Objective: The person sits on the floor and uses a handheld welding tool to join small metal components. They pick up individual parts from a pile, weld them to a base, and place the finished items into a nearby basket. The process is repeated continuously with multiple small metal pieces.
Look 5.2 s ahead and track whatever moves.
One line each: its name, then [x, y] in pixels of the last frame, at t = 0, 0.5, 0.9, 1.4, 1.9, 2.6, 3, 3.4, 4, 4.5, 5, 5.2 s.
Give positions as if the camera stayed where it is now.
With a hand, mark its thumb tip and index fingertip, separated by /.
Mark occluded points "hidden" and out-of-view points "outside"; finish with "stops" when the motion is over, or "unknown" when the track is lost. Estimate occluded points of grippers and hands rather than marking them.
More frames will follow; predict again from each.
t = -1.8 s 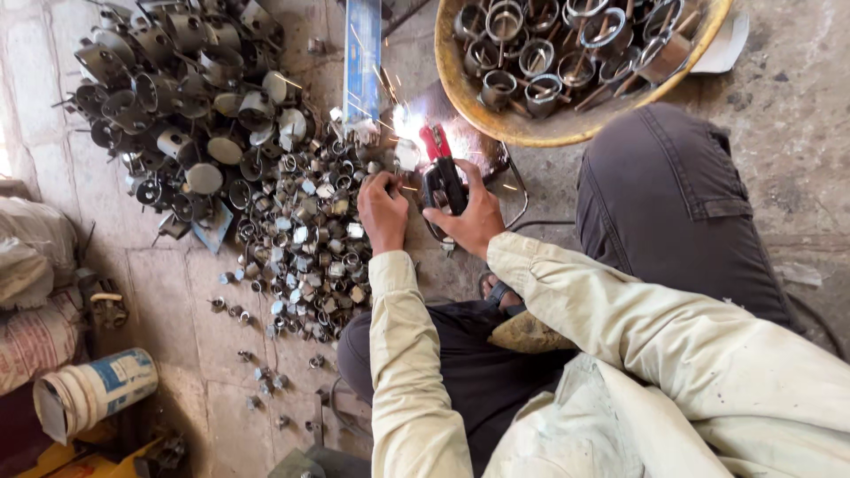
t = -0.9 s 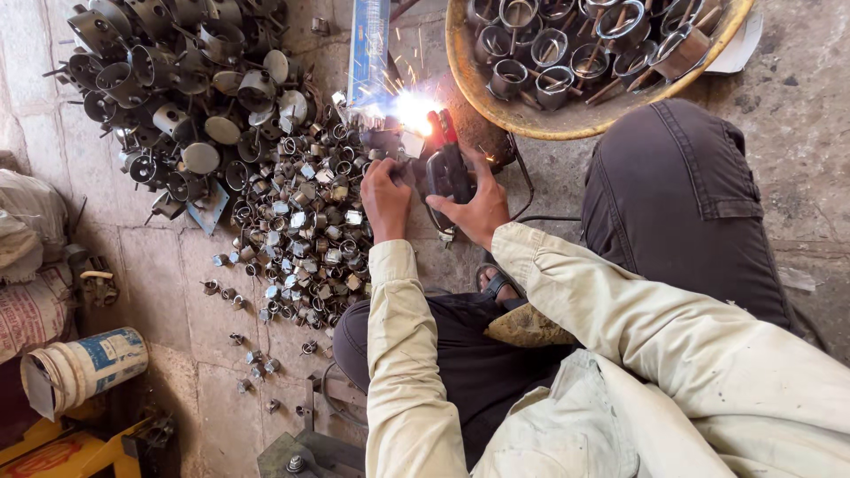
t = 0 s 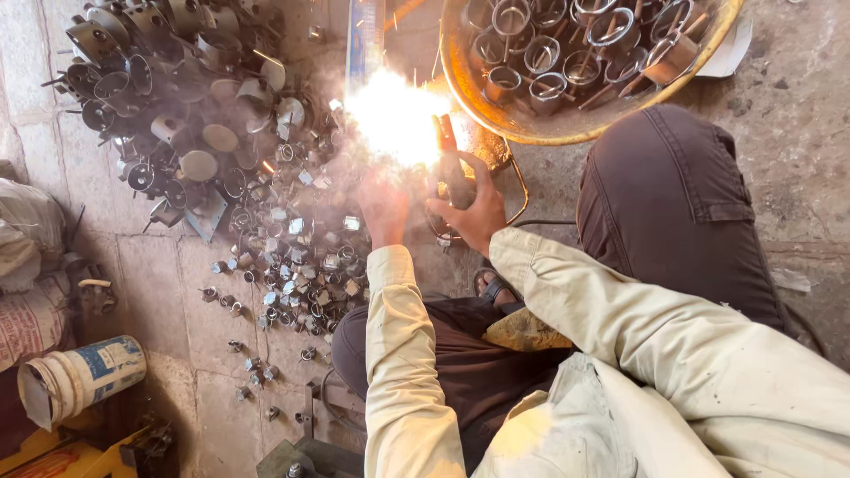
left hand: [402, 175]/[387, 163] [395, 183]/[396, 176] [396, 183]/[397, 179] [398, 189]/[396, 179] [394, 184]/[396, 177] [396, 183]/[399, 178] [397, 185]/[399, 178] [397, 186]/[390, 168] [399, 185]/[397, 179] stops

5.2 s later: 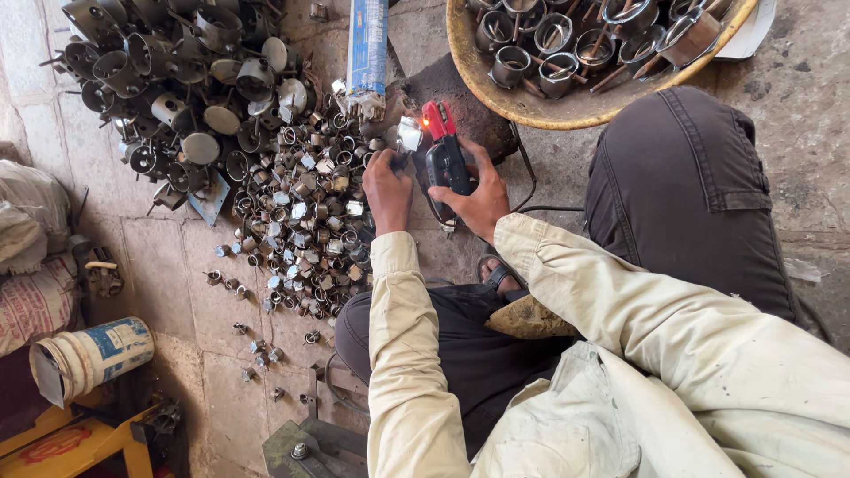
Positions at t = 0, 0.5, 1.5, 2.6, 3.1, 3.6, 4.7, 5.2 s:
red and black electrode holder: [444, 146] [446, 145] [445, 146] [463, 142] [482, 140] [485, 142] [485, 130] [464, 158]
metal cup with rod and hex cap: [408, 135] [409, 133] [408, 133] [404, 137] [403, 134] [365, 150] hidden hidden
left hand: [397, 169]/[398, 158] [398, 168]/[396, 156] [398, 171]/[392, 152] [400, 165]/[394, 159] [390, 168]/[388, 151] [349, 185]/[348, 170] [336, 123]/[331, 126] [333, 161]/[321, 161]
right hand: [433, 192]/[461, 137] [432, 191]/[461, 137] [434, 190]/[462, 137] [448, 179]/[476, 132] [472, 175]/[470, 153] [471, 182]/[478, 148] [469, 176]/[482, 157] [479, 188]/[489, 161]

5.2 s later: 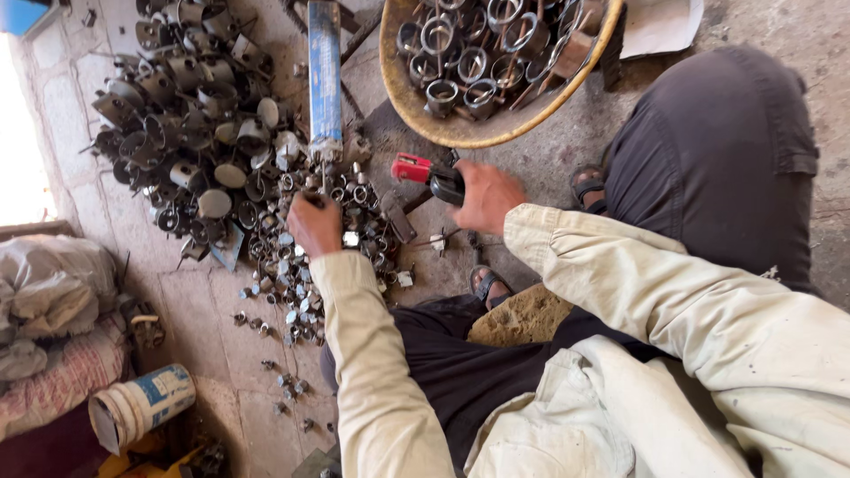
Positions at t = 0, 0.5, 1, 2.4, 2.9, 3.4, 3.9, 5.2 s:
red and black electrode holder: [436, 178] [452, 184] [453, 156] [449, 175] [446, 177] [449, 163] [481, 139] [799, 14]
long welding electrode: [324, 175] [386, 269] [473, 400] [314, 236] [315, 237] [341, 195] [385, 136] hidden
left hand: [323, 198]/[312, 200] [261, 413]/[258, 414] [388, 325]/[394, 320] [297, 242]/[295, 243] [306, 237]/[296, 236] [319, 223]/[310, 211] [336, 174]/[316, 163] [386, 39]/outside
right hand: [454, 204]/[461, 177] [480, 189]/[471, 167] [464, 188]/[468, 161] [460, 208]/[451, 205] [456, 206]/[453, 208] [454, 201]/[453, 192] [465, 191]/[465, 165] [700, 54]/[847, 8]

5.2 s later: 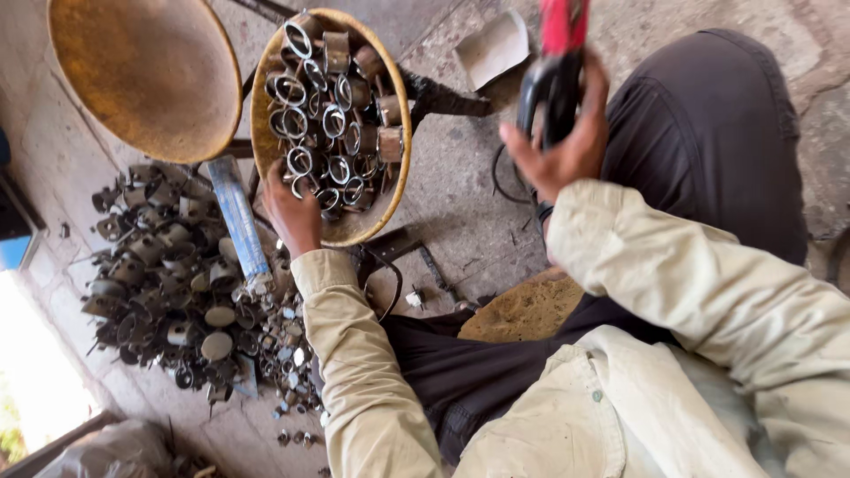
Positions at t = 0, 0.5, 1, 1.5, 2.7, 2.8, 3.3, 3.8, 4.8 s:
red and black electrode holder: [555, 73] [531, 182] [524, 177] [511, 177] [557, 129] [545, 139] [534, 154] [535, 156] [400, 246]
long welding electrode: hidden [459, 112] [448, 115] [437, 113] [465, 69] [459, 76] [449, 96] [452, 99] [289, 221]
metal cup with rod and hex cap: hidden hidden [290, 164] [276, 235] [265, 247] [266, 248] [266, 248] [263, 248] [306, 268]
left hand: [302, 182]/[276, 161] [314, 179]/[297, 159] [300, 177]/[278, 169] [281, 252]/[253, 247] [261, 269]/[255, 266] [261, 269]/[255, 265] [262, 268]/[256, 264] [259, 269]/[253, 265] [315, 271]/[309, 263]
right hand: [508, 122]/[583, 59] [512, 223]/[555, 146] [502, 224]/[543, 155] [499, 216]/[531, 146] [523, 178]/[578, 116] [515, 184]/[562, 120] [510, 201]/[551, 129] [516, 205]/[553, 133] [393, 293]/[397, 234]

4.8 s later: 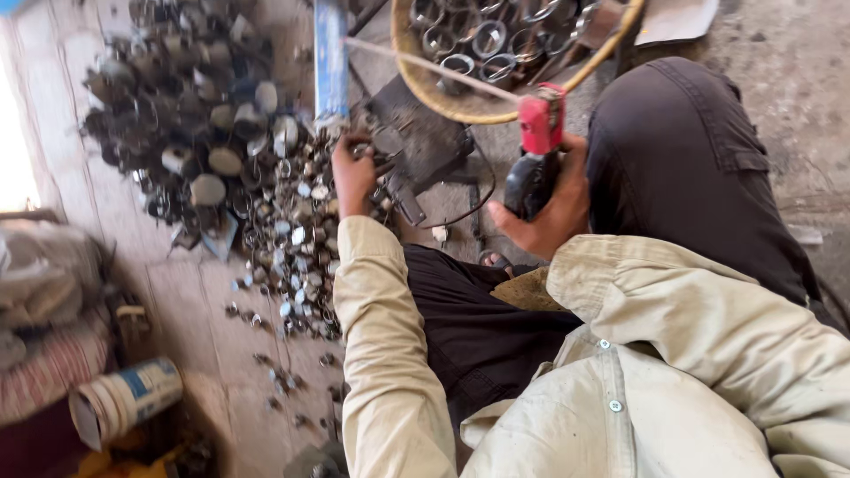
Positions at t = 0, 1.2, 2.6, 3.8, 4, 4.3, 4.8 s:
red and black electrode holder: [537, 153] [555, 205] [554, 208] [545, 217] [545, 215] [549, 206] [549, 206]
long welding electrode: [432, 66] [464, 132] [467, 142] [461, 159] [461, 158] [473, 153] [463, 149]
metal cup with rod and hex cap: [361, 143] [384, 139] stops
left hand: [370, 151]/[367, 140] [358, 163]/[355, 148] [360, 174]/[364, 156] stops
right hand: [496, 201]/[543, 138] [528, 240]/[556, 191] [533, 244]/[554, 193] [528, 252]/[544, 197] [528, 251]/[545, 198] [529, 245]/[551, 200] [528, 247]/[553, 198]

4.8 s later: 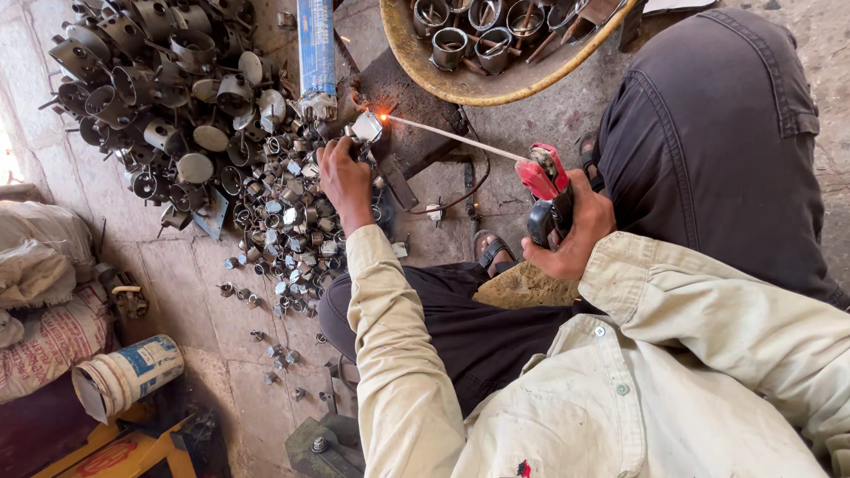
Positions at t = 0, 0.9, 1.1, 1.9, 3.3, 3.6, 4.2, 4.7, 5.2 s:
red and black electrode holder: [547, 195] [548, 195] [548, 196] [554, 189] [542, 199] [545, 195] [541, 200] [540, 198] [526, 96]
long welding electrode: [456, 137] [456, 137] [457, 138] [463, 128] [463, 147] [450, 133] [450, 143] [458, 145] outside
right hand: [526, 238]/[552, 188] [527, 238]/[551, 188] [528, 239]/[550, 189] [529, 234]/[557, 186] [521, 242]/[542, 192] [525, 238]/[547, 186] [523, 241]/[542, 189] [521, 240]/[541, 192] [486, 162]/[527, 87]

